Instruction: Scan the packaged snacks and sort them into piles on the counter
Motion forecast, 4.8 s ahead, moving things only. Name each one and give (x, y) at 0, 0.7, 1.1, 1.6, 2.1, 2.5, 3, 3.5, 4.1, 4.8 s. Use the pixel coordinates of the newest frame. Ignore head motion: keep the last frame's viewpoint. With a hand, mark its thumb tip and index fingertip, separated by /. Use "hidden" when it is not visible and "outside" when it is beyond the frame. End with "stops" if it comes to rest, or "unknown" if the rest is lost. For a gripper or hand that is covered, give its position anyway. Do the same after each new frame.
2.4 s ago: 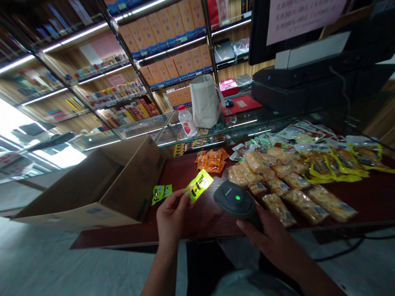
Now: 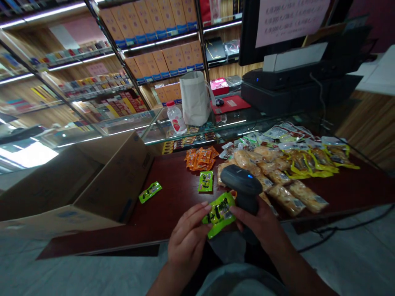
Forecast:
black handheld barcode scanner: (242, 183) (247, 182) (233, 190) (221, 200) (226, 195) (238, 188) (240, 189) (235, 193) (234, 189) (236, 205)
green snack packet: (220, 215) (219, 208) (190, 189) (187, 189) (187, 187) (190, 182) stops
green snack packet: (150, 192) (150, 192) (150, 192) (150, 192) (150, 192) (150, 192) (154, 191) (156, 192) (215, 213) (162, 208)
left hand: (206, 229)/(214, 228) (211, 212)/(206, 217) (185, 197)/(183, 199) (182, 197)/(181, 199) (183, 194)/(180, 197) (186, 189)/(186, 188) (158, 191)/(158, 189) (157, 196)/(153, 194) (214, 218)/(209, 215) (187, 201)/(188, 206)
right hand: (228, 205)/(233, 201) (232, 203)/(236, 199) (232, 205)/(233, 214) (222, 215)/(221, 210) (226, 209)/(226, 208) (237, 204)/(242, 212) (239, 205)/(245, 213) (234, 209)/(237, 211) (228, 212)/(235, 208) (235, 223)/(241, 227)

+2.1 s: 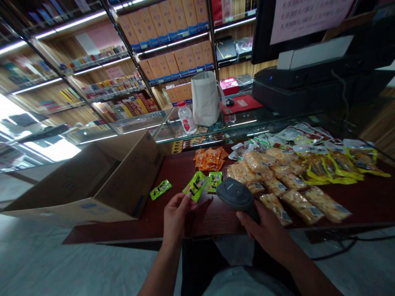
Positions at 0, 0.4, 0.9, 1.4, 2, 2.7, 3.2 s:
black handheld barcode scanner: (236, 196) (249, 190) (251, 191) (246, 195) (245, 191) (246, 207) (241, 212)
green snack packet: (196, 186) (199, 181) stops
green snack packet: (160, 190) (160, 190) (165, 188) (167, 189) (228, 215) (187, 202) (186, 201)
left hand: (193, 192)/(190, 196) (195, 187)/(195, 187) (169, 188)/(168, 186) (167, 193)/(164, 191) (224, 219)/(219, 215) (197, 200)/(198, 204) (196, 200)/(197, 205)
right hand: (236, 211)/(236, 209) (248, 206)/(253, 215) (250, 208)/(256, 216) (245, 211)/(248, 214) (238, 214)/(245, 210) (245, 226)/(251, 230) (241, 231)/(249, 236)

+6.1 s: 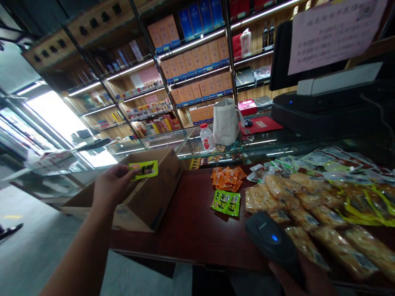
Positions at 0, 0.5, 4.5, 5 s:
black handheld barcode scanner: (267, 236) (272, 233) (267, 231) (279, 230)
green snack packet: (144, 169) (207, 189) hidden hidden
green snack packet: hidden hidden (144, 152) (232, 213)
left hand: (141, 170)/(135, 174) (202, 193)/(197, 193) (138, 152)/(133, 159) (228, 219)/(221, 216)

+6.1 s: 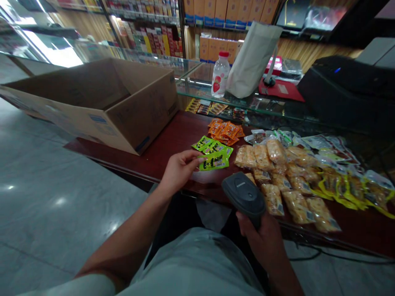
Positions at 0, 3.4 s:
black handheld barcode scanner: (244, 195) (248, 188)
left hand: (206, 160)/(205, 160) (208, 145)/(204, 148)
right hand: (236, 210)/(238, 216) (245, 203)/(241, 209)

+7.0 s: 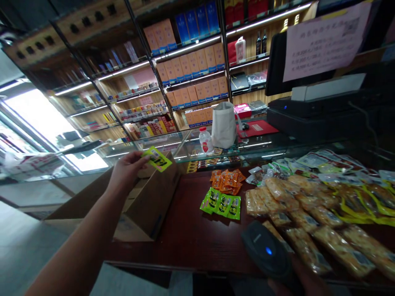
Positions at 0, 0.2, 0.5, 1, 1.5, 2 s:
black handheld barcode scanner: hidden (269, 246) (283, 233) (313, 231) (283, 238) (270, 244)
green snack packet: (157, 160) (196, 190) (263, 268) (271, 253) (229, 213) (222, 210)
left hand: (155, 156)/(150, 158) (193, 185)/(189, 185) (267, 246)/(268, 239) (268, 259)/(267, 254) (226, 221)/(222, 221) (219, 219)/(217, 219)

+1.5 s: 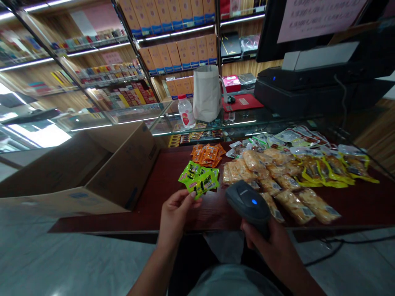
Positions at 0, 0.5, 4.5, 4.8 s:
black handheld barcode scanner: (248, 203) (237, 209) (238, 202) (245, 194)
green snack packet: hidden hidden (85, 118) (168, 162)
left hand: (198, 193)/(195, 193) (191, 191)/(190, 191) (106, 119)/(97, 126) (173, 168)/(169, 166)
right hand: (242, 221)/(246, 225) (234, 227)/(232, 218) (234, 217)/(233, 204) (239, 209)/(239, 205)

